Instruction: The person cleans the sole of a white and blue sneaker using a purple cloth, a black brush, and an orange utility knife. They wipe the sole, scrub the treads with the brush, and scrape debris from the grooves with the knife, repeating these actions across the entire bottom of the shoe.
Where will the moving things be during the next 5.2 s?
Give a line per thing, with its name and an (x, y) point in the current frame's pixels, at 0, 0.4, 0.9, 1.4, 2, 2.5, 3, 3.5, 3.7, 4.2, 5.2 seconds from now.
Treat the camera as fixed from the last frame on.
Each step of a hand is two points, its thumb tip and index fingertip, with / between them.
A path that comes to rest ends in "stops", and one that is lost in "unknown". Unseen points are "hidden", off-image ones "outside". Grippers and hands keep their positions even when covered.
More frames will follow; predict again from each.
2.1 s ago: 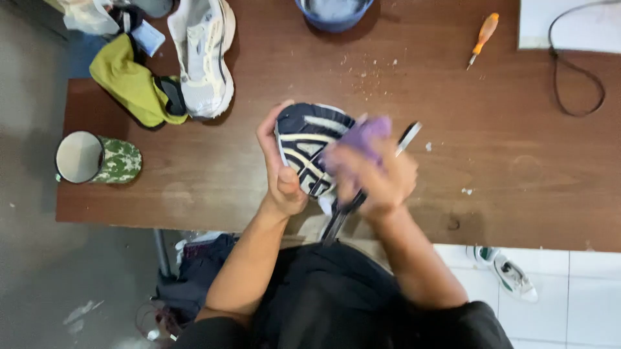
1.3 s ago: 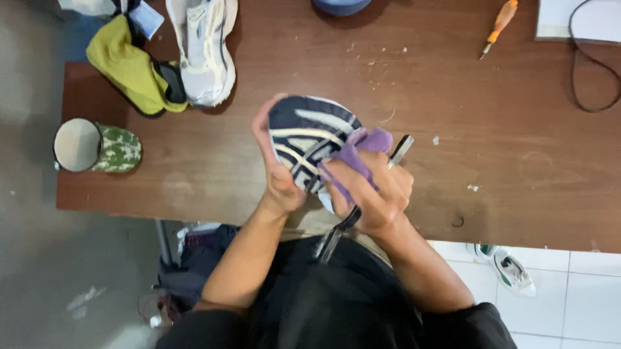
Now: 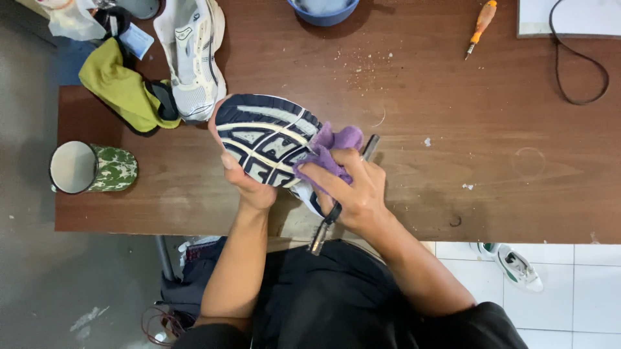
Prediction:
white sneaker with navy tread: (277, 150) (279, 154) (286, 157) (267, 158) (274, 176) (279, 174) (286, 174) (279, 181) (296, 175) (294, 197) (274, 158)
purple cloth: (330, 153) (335, 168) (344, 168) (375, 187) (358, 168) (387, 170) (361, 190) (369, 192) stops
black cleaning brush: (343, 196) (353, 201) (355, 201) (405, 195) (404, 168) (449, 174) (412, 209) (372, 230) (370, 238) (404, 162) (390, 32)
left hand: (217, 153)/(230, 104) (226, 167)/(236, 115) (251, 194)/(252, 114) (190, 152)/(218, 110) (204, 144)/(240, 101) (214, 140)/(263, 95) (227, 122)/(278, 92) (216, 132)/(270, 99) (219, 134)/(277, 99) (306, 133)/(341, 141) (271, 201)/(228, 159)
right hand: (315, 171)/(306, 171) (323, 166)/(320, 164) (328, 165)/(323, 162) (378, 154)/(379, 147) (385, 131)/(374, 133) (418, 137)/(414, 129) (367, 200)/(377, 160) (338, 232)/(336, 200) (336, 244)/(349, 219) (353, 140)/(340, 111) (357, 25)/(390, 13)

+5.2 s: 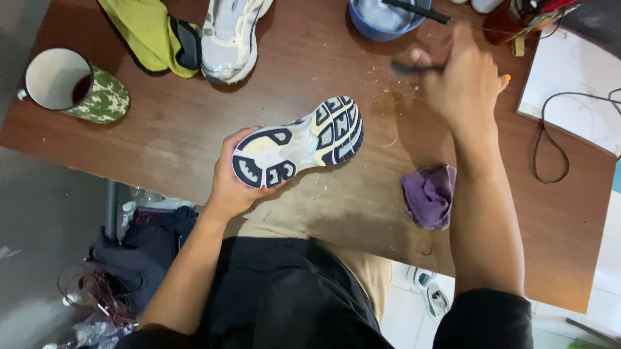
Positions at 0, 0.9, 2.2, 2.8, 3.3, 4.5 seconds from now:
white sneaker with navy tread: (299, 145) (303, 148) (310, 149) (311, 151) (312, 149) (316, 147)
black cleaning brush: (441, 70) (414, 2) (389, 94) (390, 96) (395, 93) (384, 98)
left hand: (283, 186)/(253, 131) (283, 203)/(249, 117) (294, 193)/(274, 135) (296, 194)/(276, 137) (298, 193)/(276, 136) (304, 191)/(282, 132)
right hand: (415, 53)/(448, 54) (420, 8)/outside (370, 83)/(378, 111) (365, 84)/(373, 110) (375, 80)/(389, 105) (358, 90)/(372, 113)

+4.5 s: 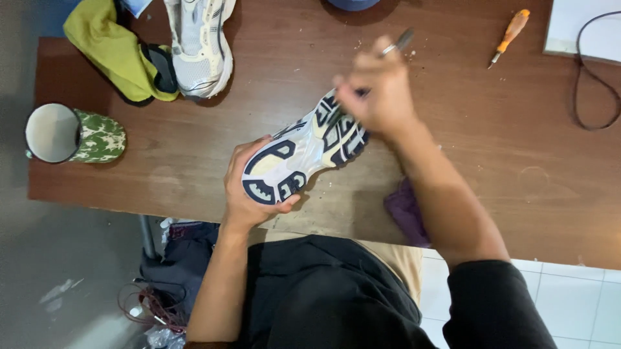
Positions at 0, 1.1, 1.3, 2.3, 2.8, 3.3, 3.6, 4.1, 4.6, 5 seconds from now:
black cleaning brush: (369, 80) (353, 104) (374, 83) (350, 90) (351, 88) (359, 78) (362, 79) (383, 56) (363, 74) (390, 60)
right hand: (338, 77)/(360, 99) (325, 100)/(344, 120) (345, 78)/(362, 101) (320, 94)/(336, 115) (312, 92)/(337, 110) (323, 74)/(343, 96) (326, 72)/(334, 97) (356, 44)/(372, 73) (334, 67)/(357, 95) (369, 46)/(380, 77)

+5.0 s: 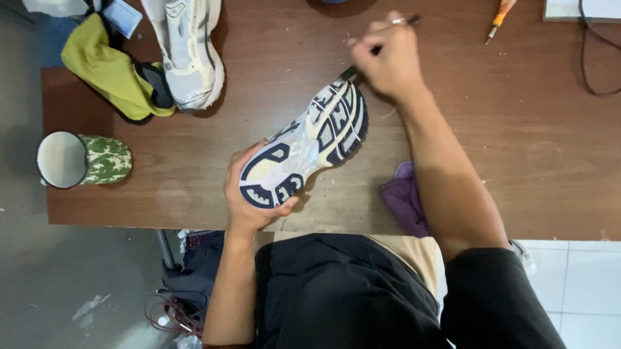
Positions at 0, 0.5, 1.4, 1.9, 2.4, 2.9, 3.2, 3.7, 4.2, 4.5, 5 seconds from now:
white sneaker with navy tread: (305, 147) (303, 152) (302, 151) (300, 150) (303, 149) (303, 149) (304, 147) (305, 149) (301, 149) (283, 137) (279, 103)
black cleaning brush: (378, 48) (354, 71) (359, 70) (353, 76) (385, 51) (375, 60) (387, 49) (385, 57) (408, 52) (406, 71) (396, 89)
left hand: (298, 198)/(259, 147) (297, 198)/(260, 148) (297, 198)/(259, 148) (296, 200)/(257, 148) (297, 197)/(258, 149) (296, 199)/(258, 149) (297, 201)/(257, 148) (297, 199)/(259, 149) (285, 198)/(237, 154) (241, 155)/(212, 101) (215, 44)/(239, 31)
right hand: (355, 38)/(369, 67) (326, 69)/(355, 91) (330, 65)/(345, 90) (325, 72)/(343, 98) (359, 40)/(383, 68) (346, 50)/(357, 80) (361, 38)/(377, 66) (358, 48)/(376, 76) (385, 32)/(394, 63) (380, 53)/(400, 87) (367, 82)/(391, 106)

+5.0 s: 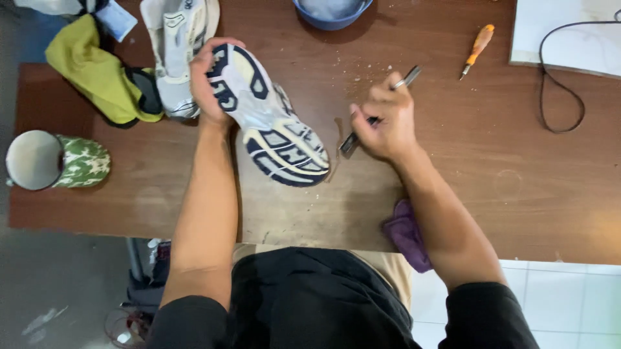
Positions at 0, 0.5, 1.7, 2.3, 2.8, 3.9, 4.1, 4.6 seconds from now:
black cleaning brush: (379, 111) (368, 109) (380, 103) (389, 98) (352, 123) (385, 92) (353, 113) (384, 93)
left hand: (210, 55)/(234, 45) (219, 61)/(243, 49) (224, 60)/(252, 50) (228, 61)/(253, 50) (228, 61)/(256, 52) (236, 63)/(263, 53) stops
right hand: (353, 103)/(375, 127) (344, 107)/(359, 131) (361, 100)/(371, 118) (364, 87)/(375, 112) (329, 124)/(341, 144) (359, 80)/(363, 99) (328, 105)/(341, 127) (361, 84)/(367, 107)

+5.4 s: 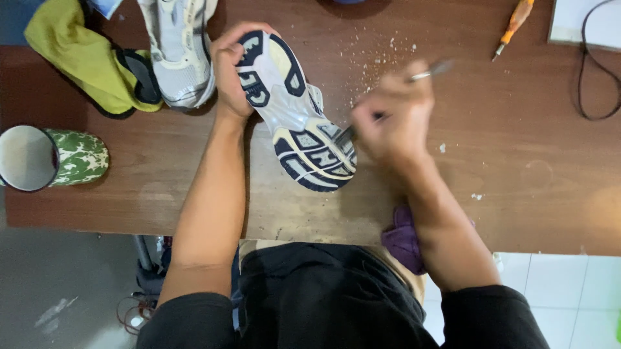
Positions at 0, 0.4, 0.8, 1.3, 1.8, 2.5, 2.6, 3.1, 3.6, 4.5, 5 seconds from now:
white sneaker with navy tread: (294, 113) (292, 114) (296, 112) (292, 113) (294, 110) (299, 112) (302, 112) (301, 112) (304, 113) (294, 97) (298, 92)
black cleaning brush: (390, 105) (372, 112) (384, 103) (409, 95) (394, 102) (399, 89) (419, 83) (382, 102) (395, 95) (428, 86) (399, 82)
left hand: (243, 49)/(274, 36) (244, 50)/(273, 38) (246, 52)/(273, 37) (242, 51)/(271, 38) (239, 51)/(269, 36) (243, 54)/(274, 38) (243, 54)/(275, 38) (243, 54)/(276, 40) (240, 60)/(271, 42) (215, 60)/(239, 39) (220, 72)/(235, 44)
right hand: (365, 105)/(362, 125) (345, 114)/(357, 138) (358, 107)/(360, 121) (377, 89)/(386, 112) (358, 102)/(377, 123) (375, 84)/(378, 102) (397, 69)/(399, 96) (355, 92)/(359, 113) (370, 88)/(373, 106) (410, 73)/(412, 103) (377, 59)/(384, 96)

